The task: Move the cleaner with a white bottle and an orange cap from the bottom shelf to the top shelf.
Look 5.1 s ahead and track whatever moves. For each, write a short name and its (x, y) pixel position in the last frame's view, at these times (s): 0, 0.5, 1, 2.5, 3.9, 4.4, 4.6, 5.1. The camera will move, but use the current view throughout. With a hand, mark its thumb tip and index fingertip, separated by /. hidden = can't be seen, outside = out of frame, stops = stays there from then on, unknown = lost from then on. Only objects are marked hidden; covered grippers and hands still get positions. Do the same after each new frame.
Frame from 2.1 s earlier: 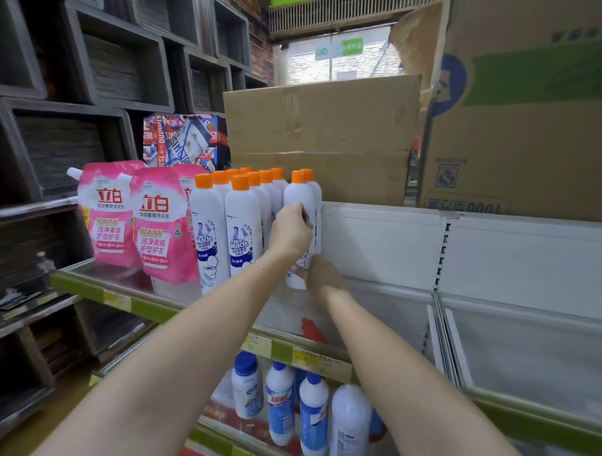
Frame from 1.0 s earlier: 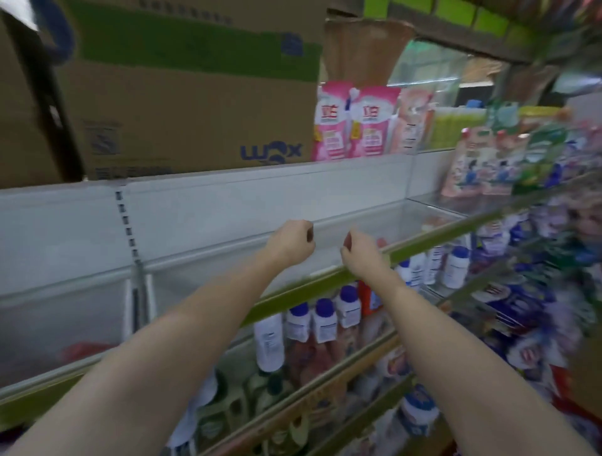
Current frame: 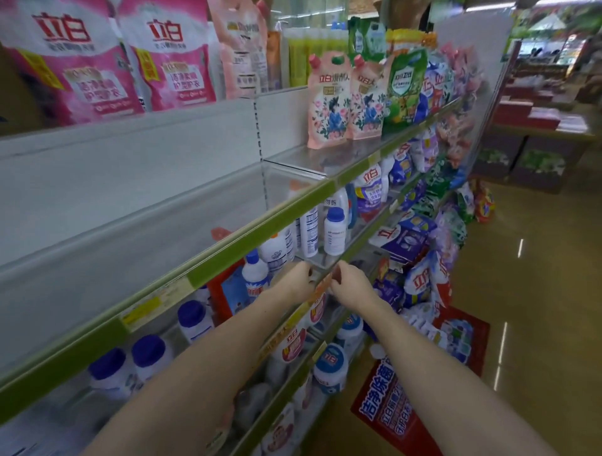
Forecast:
white cleaner bottle with orange cap: (309, 228) (309, 228) (312, 225) (314, 234) (345, 387) outside outside outside
left hand: (316, 279)/(312, 278) (313, 257)/(314, 254) (312, 231)/(308, 226) (324, 234)/(312, 230) (344, 376)/(336, 381) outside outside outside
right hand: (334, 280)/(335, 279) (331, 249)/(332, 246) (325, 217)/(323, 214) (318, 225)/(313, 223) (367, 410)/(350, 396) outside outside outside

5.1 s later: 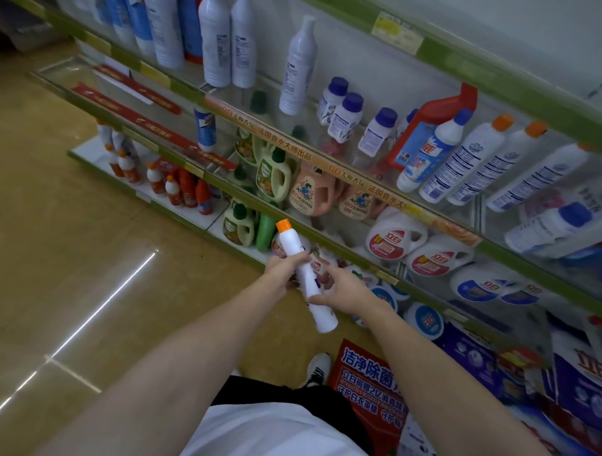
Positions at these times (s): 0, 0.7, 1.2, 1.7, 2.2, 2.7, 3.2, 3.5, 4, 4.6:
white cleaner bottle with orange cap: (306, 276) (289, 258) (204, 175) outside outside outside outside outside outside outside
left hand: (311, 259)/(301, 263) (294, 226)/(285, 237) (218, 146)/(199, 149) outside outside outside outside outside outside outside
right hand: (308, 299)/(321, 282) (280, 287)/(295, 261) (204, 217)/(215, 186) (105, 27)/outside outside outside outside outside outside outside

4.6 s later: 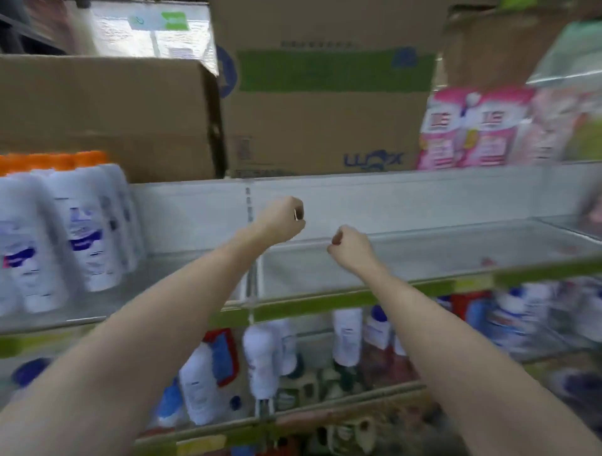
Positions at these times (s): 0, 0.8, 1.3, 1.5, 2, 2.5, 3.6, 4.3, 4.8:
white cleaner bottle with orange cap: (523, 304) (523, 304) (523, 304) (523, 304) (523, 304) (526, 313) (535, 324) outside outside
left hand: (299, 221)/(297, 221) (553, 349)/(549, 350) (565, 326)/(565, 329) (565, 329)/(563, 330) (549, 336)/(541, 336) (536, 334)/(535, 333) (565, 328)/(543, 317) (557, 414)/(533, 407) (528, 449)/(508, 445)
right hand: (333, 247)/(334, 245) (596, 372)/(598, 374) (600, 341)/(599, 338) (589, 336)/(588, 331) (539, 315)/(535, 314) (532, 318)/(527, 306) (550, 346)/(544, 326) outside outside

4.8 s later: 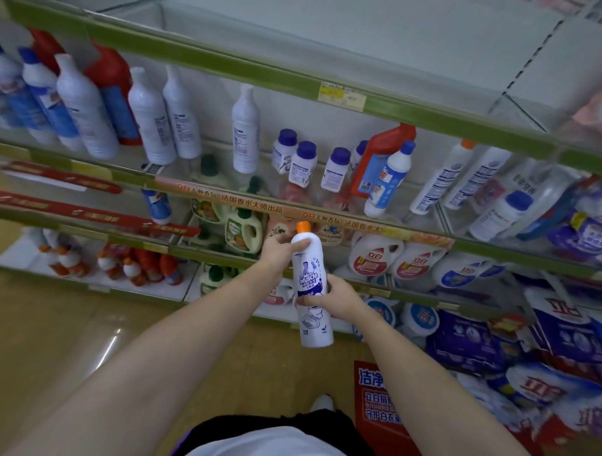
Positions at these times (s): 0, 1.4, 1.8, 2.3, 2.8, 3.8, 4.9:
white cleaner bottle with orange cap: (311, 286) (276, 230) (201, 198) outside outside outside outside
left hand: (310, 243)/(300, 239) (284, 207)/(268, 210) (209, 151)/(186, 156) outside outside outside (227, 146)/(215, 148)
right hand: (298, 303)/(306, 288) (273, 267)/(278, 244) (209, 230)/(195, 216) outside outside outside (252, 166)/(251, 164)

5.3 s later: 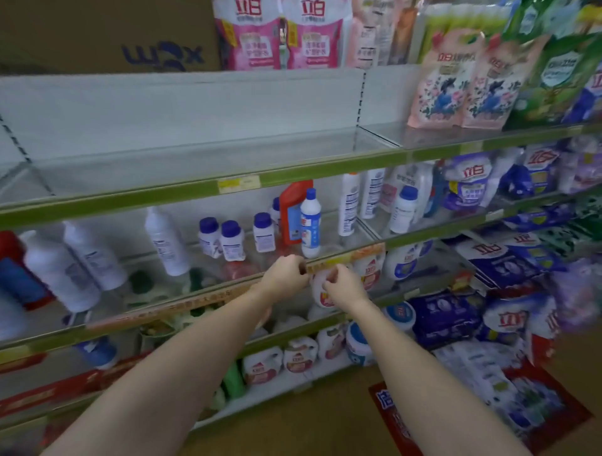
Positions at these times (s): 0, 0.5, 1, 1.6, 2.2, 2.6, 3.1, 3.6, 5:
white cleaner bottle with orange cap: (349, 202) (349, 202) (349, 202) (356, 206) (355, 221) (363, 271) (376, 340) (363, 350) (129, 268)
left hand: (307, 275)/(304, 279) (351, 243)/(350, 243) (353, 221)/(339, 216) (363, 209)/(352, 202) (372, 228)/(361, 222) (374, 272)/(363, 273) (362, 319)/(349, 326) (356, 310)/(338, 335) (119, 226)/(101, 233)
right hand: (326, 281)/(327, 281) (374, 253)/(373, 250) (370, 226)/(370, 224) (370, 222)/(366, 218) (366, 232)/(360, 224) (374, 286)/(361, 279) (381, 358)/(375, 342) (375, 371)/(361, 341) (136, 315)/(135, 274)

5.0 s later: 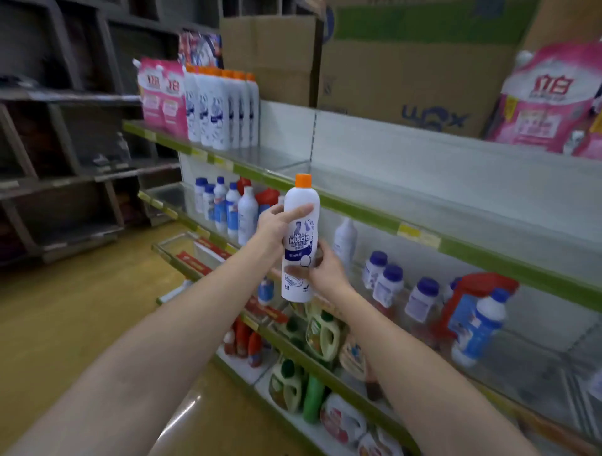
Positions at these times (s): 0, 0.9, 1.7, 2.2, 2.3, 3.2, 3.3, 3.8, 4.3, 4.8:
white cleaner bottle with orange cap: (300, 240) (261, 122) (264, 116) (263, 117) (256, 115) hidden hidden hidden hidden hidden
left hand: (313, 212)/(303, 212) (265, 102)/(266, 75) (260, 94)/(266, 78) (257, 89)/(266, 83) (259, 100)/(265, 97) (406, 193)/(408, 195) (435, 218)/(432, 218) (521, 336)/(517, 334) (593, 380)/(594, 381) outside
right hand: (283, 269)/(302, 247) (253, 141)/(264, 134) (258, 133)/(269, 127) (264, 142)/(274, 141) (271, 145)/(278, 144) (428, 229)/(429, 226) (457, 260)/(459, 256) (536, 380)/(541, 383) outside outside

